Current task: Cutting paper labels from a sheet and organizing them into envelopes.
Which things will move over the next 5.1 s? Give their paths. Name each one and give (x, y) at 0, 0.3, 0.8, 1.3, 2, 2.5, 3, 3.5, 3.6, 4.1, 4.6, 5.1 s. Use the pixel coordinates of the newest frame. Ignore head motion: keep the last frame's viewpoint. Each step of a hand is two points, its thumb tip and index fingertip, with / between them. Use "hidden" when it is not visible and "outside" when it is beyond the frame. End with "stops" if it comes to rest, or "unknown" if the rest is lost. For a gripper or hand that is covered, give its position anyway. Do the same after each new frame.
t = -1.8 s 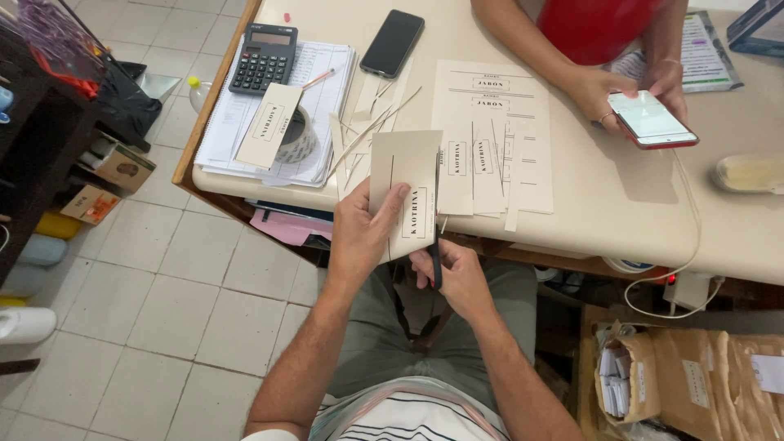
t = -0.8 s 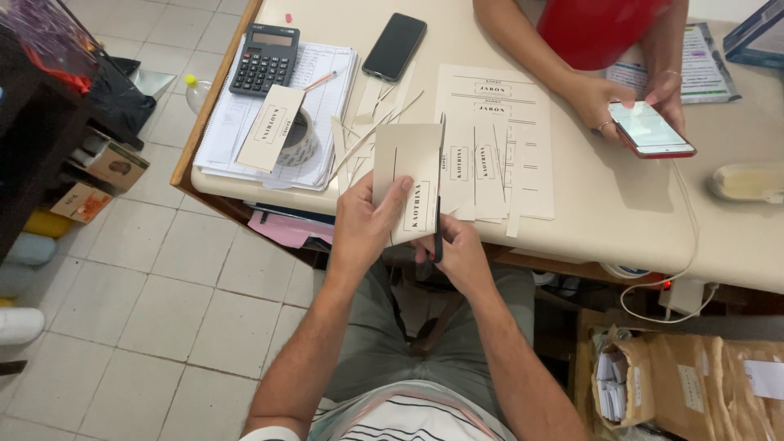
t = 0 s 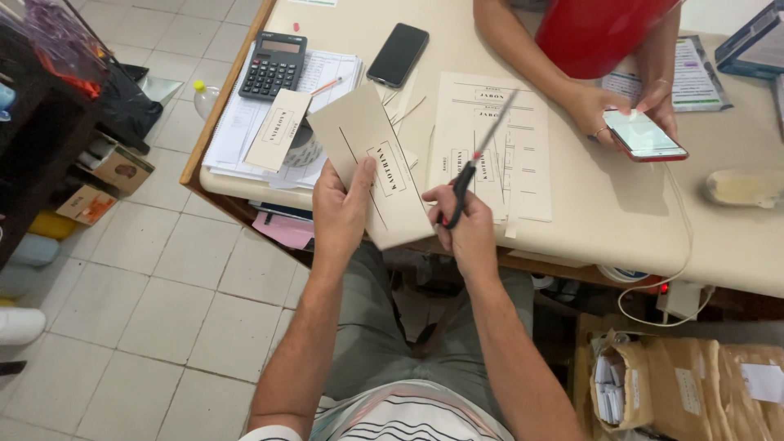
black and red scissors: (474, 162) (462, 193) (508, 205) (495, 205) (419, 270) (416, 265) (416, 263) (418, 261) stops
cream printed label sheet / label stack: (371, 168) (379, 185) (403, 235) (429, 297) (384, 163) (390, 168) (389, 169) (390, 168) (389, 168) (389, 167) (394, 174) (394, 177)
left hand: (368, 152)/(370, 154) (376, 167)/(374, 165) (366, 219)/(355, 195) (422, 289)/(417, 290) (369, 162)/(371, 183) (371, 165)/(373, 185) (373, 163)/(373, 185) (374, 163)/(374, 184) (374, 164)/(374, 184) (374, 164)/(374, 185) (379, 175)/(379, 194) (374, 174)/(378, 193)
right hand: (436, 184)/(427, 198) (429, 226)/(428, 229) (468, 246)/(473, 241) (469, 248)/(475, 250) (402, 308)/(404, 310) (399, 303)/(405, 306) (401, 300)/(406, 307) (401, 299)/(407, 308) (401, 299)/(407, 308) (400, 295)/(410, 311) stops

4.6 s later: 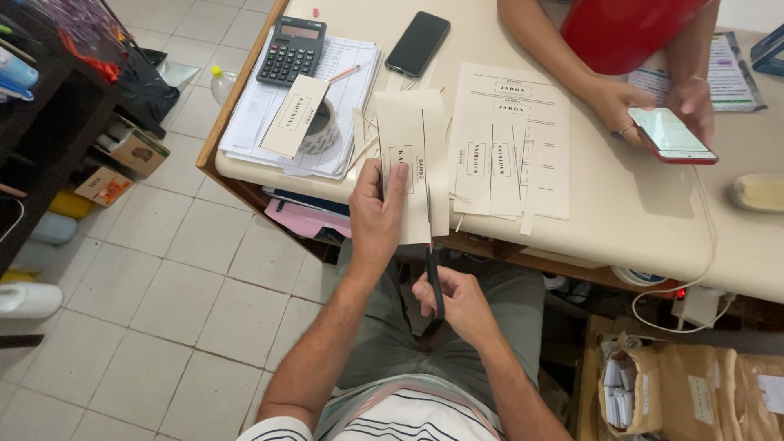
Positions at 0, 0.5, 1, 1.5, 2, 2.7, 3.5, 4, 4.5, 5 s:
black and red scissors: (431, 250) (431, 249) (432, 250) (432, 250) (437, 247) (439, 248) (441, 242) (440, 243) (443, 234) (440, 229)
cream printed label sheet / label stack: (412, 165) (411, 168) (418, 177) (418, 177) (423, 182) (422, 185) (422, 193) stops
left hand: (397, 166)/(395, 185) (391, 164)/(394, 184) (402, 177)/(402, 193) (404, 177)/(404, 193) (413, 184)/(410, 200) (411, 184)/(407, 202) (412, 189)/(410, 204) (416, 179)/(410, 200) (420, 171)/(412, 202) (416, 163)/(410, 194)
right hand: (410, 283)/(415, 294) (410, 282)/(418, 299) (410, 274)/(414, 285) (411, 272)/(415, 286) (415, 262)/(418, 274) (414, 259)/(419, 275) (417, 266)/(421, 276) (418, 268)/(422, 277) (421, 257)/(427, 271) (421, 247)/(426, 264)

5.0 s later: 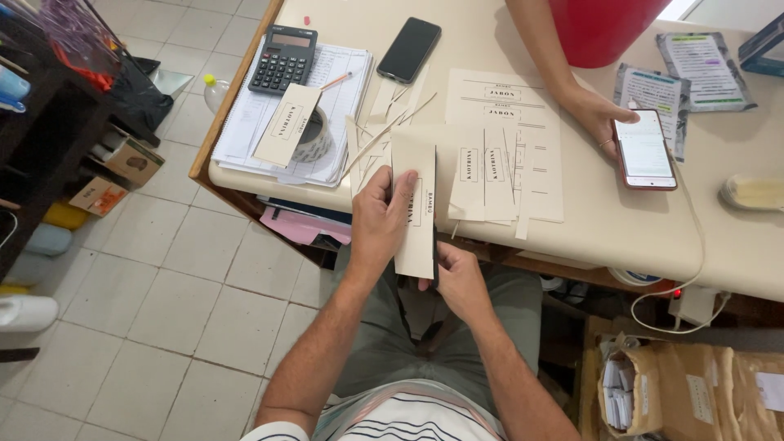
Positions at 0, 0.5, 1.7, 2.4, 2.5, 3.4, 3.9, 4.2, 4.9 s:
black and red scissors: (435, 235) (430, 208) (387, 133) (553, 272) (572, 275) (552, 260) (550, 257) (550, 258) (527, 296)
cream printed label sheet / label stack: (415, 203) (407, 196) (363, 159) (498, 269) (519, 273) (502, 262) (499, 260) (501, 263) (454, 331)
cream printed paper label: (468, 169) (468, 169) (468, 169) (468, 169) (468, 169) (506, 203) (498, 203) (455, 267) (486, 325)
left hand: (408, 172)/(403, 202) (402, 164)/(395, 195) (351, 129)/(352, 152) (471, 231)/(472, 210) (478, 235)/(479, 192) (471, 238)/(480, 236) (451, 230)/(466, 229) (425, 245)/(432, 258) (465, 255)/(452, 261)
right hand: (416, 254)/(422, 271) (410, 232)/(412, 245) (373, 165)/(384, 183) (483, 288)/(497, 291) (501, 284)/(514, 288) (494, 271)/(501, 278) (493, 266)/(499, 273) (499, 274)/(504, 276) (477, 332)/(486, 328)

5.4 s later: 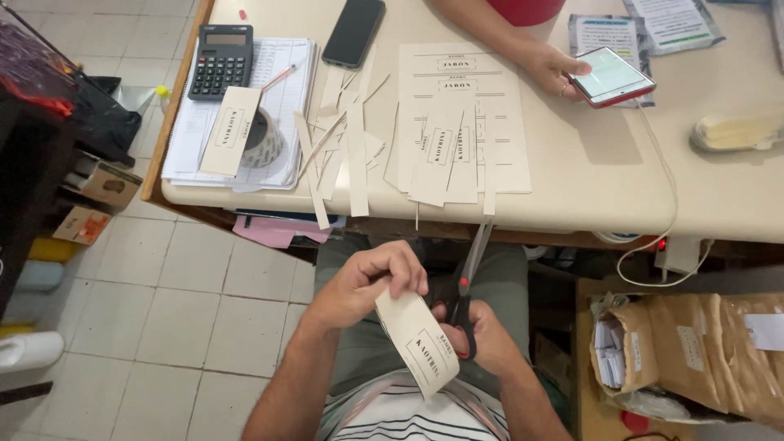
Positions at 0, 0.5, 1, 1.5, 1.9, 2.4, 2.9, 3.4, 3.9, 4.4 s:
black and red scissors: (464, 284) (492, 286) (579, 262) (552, 249) (550, 243) (562, 250) stops
cream printed label sheet / label stack: (419, 343) (449, 337) (511, 280) (489, 277) (490, 270) (500, 269) stops
left hand: (406, 281)/(392, 298) (437, 273)/(442, 286) (462, 212)/(462, 174) (430, 171)/(451, 141) (459, 194)/(476, 179) (454, 186)/(469, 157) (474, 190)/(466, 145) (436, 168)/(460, 136) (453, 172)/(469, 159) (481, 189)/(466, 150)
right hand: (430, 326)/(436, 330) (444, 328)/(458, 332) (502, 277)/(514, 278) (487, 270)/(494, 267) (487, 262)/(494, 263) (501, 261)/(505, 264) stops

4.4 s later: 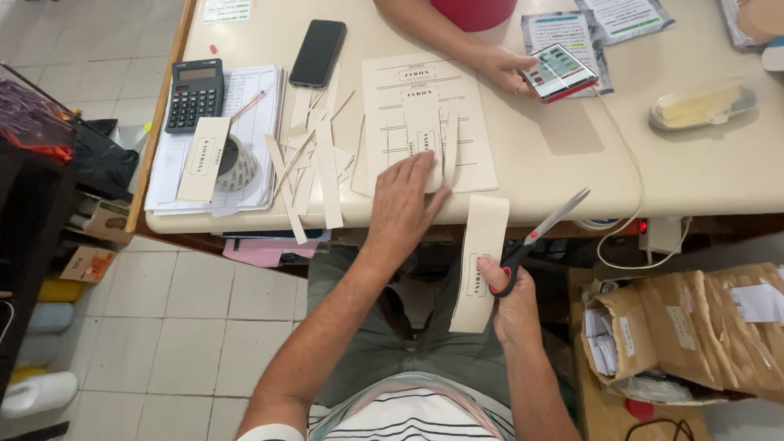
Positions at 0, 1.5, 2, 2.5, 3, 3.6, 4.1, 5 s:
black and red scissors: (532, 238) (456, 267) (429, 260) (483, 193) (496, 165) (489, 166) stops
cream printed label sheet / label stack: (479, 265) (400, 315) (386, 289) (326, 293) (318, 273) (399, 135) (410, 124) (421, 123)
cream printed paper label: (424, 140) (427, 324) hidden hidden hidden hidden hidden hidden
left hand: (451, 189)/(432, 153) (390, 264)/(395, 230) (380, 278)/(392, 255) (319, 272)/(347, 250) (309, 247)/(340, 230) (413, 115)/(422, 111) (428, 127)/(412, 94) (411, 126)/(418, 114)
right hand: (477, 257)/(483, 257) (418, 311)/(421, 308) (396, 293)/(398, 285) (496, 233)/(511, 212) (529, 184)/(536, 152) (422, 169)/(412, 159) (415, 159)/(422, 157) (417, 150)/(420, 146)

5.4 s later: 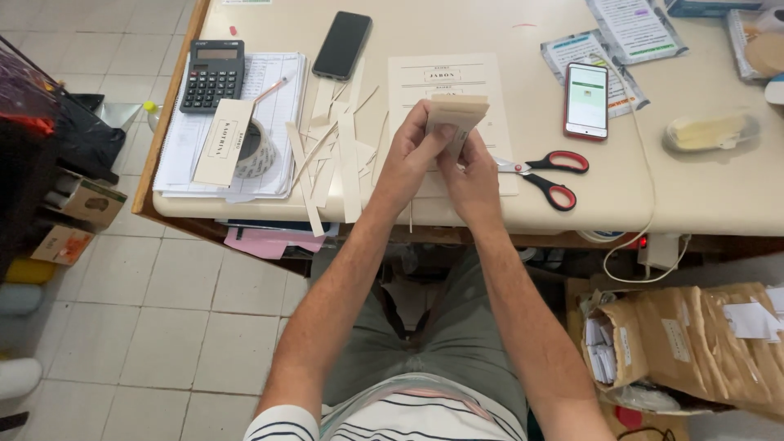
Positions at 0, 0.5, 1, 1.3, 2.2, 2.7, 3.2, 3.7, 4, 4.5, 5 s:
black and red scissors: (522, 168) (522, 168) (522, 168) (522, 168) (522, 168) (522, 168) (522, 168) (520, 168) (539, 163) (434, 243) (420, 244)
cream printed label sheet / label stack: (453, 125) (451, 119) (423, 194) (417, 199) (378, 190) (377, 194) (360, 204) (365, 190) (360, 182) (352, 183) (350, 181)
left hand: (455, 131)/(458, 122) (451, 122)/(467, 107) (420, 126)/(427, 105) (418, 124)/(419, 94) (358, 156)/(375, 144) (362, 180)/(374, 151) (364, 192)/(379, 191) (378, 181)/(369, 193) (373, 176)/(357, 185) (365, 183)/(369, 180) (363, 187)/(368, 183)
right hand: (437, 147)/(443, 138) (433, 163)/(436, 153) (412, 222)/(413, 219) (411, 225)/(412, 219) (425, 221)/(418, 216) (425, 220)/(418, 224) (553, 182)/(560, 169) (558, 189)/(558, 168) (577, 186)/(582, 171) (436, 292)/(431, 276) (418, 287)/(424, 280)

